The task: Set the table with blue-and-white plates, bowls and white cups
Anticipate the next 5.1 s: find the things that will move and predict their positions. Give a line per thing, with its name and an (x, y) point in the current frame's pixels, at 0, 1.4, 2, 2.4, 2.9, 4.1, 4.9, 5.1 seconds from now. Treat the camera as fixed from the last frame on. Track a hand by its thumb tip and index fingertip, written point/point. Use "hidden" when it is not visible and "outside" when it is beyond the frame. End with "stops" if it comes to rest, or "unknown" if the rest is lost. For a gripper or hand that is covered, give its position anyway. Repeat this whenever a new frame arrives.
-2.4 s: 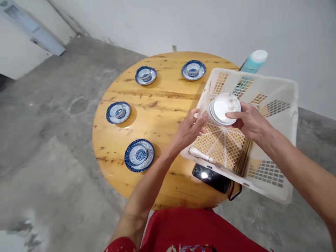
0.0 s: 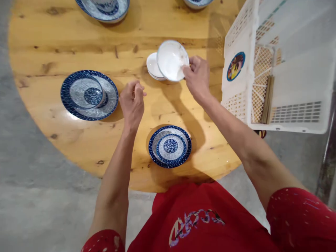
small white dish: (172, 60) (204, 144) stops
left hand: (138, 83)/(144, 86) (158, 180)/(160, 172) (160, 180)/(162, 173) (159, 186)/(160, 178) (161, 208)/(161, 200) outside (3, 192)/(24, 180) (21, 160)/(40, 152)
right hand: (190, 80)/(188, 82) (212, 146)/(209, 142) (212, 145)/(209, 141) (221, 154)/(216, 152) (216, 166)/(211, 163) (151, 200)/(149, 193) (147, 183)/(148, 180) (148, 179)/(150, 178)

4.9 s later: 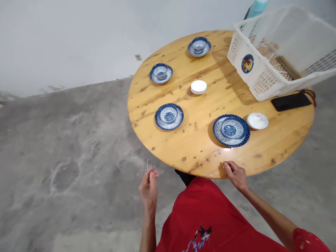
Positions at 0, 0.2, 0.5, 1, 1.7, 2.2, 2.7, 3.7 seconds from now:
small white dish: (198, 86) (198, 86) (198, 86) (198, 86) (200, 87) (202, 99) (191, 127) (193, 128)
left hand: (152, 173)/(153, 170) (155, 152)/(157, 151) (144, 143)/(147, 144) (138, 130)/(141, 133) (127, 114)/(131, 116) (132, 119)/(136, 121) (137, 118)/(141, 120) (139, 123)/(142, 125)
right hand: (225, 164)/(223, 166) (223, 164)/(223, 165) (215, 144)/(213, 149) (198, 98)/(199, 98) (205, 85)/(207, 89) (207, 100)/(206, 105) (196, 131)/(195, 134) (197, 132)/(196, 134)

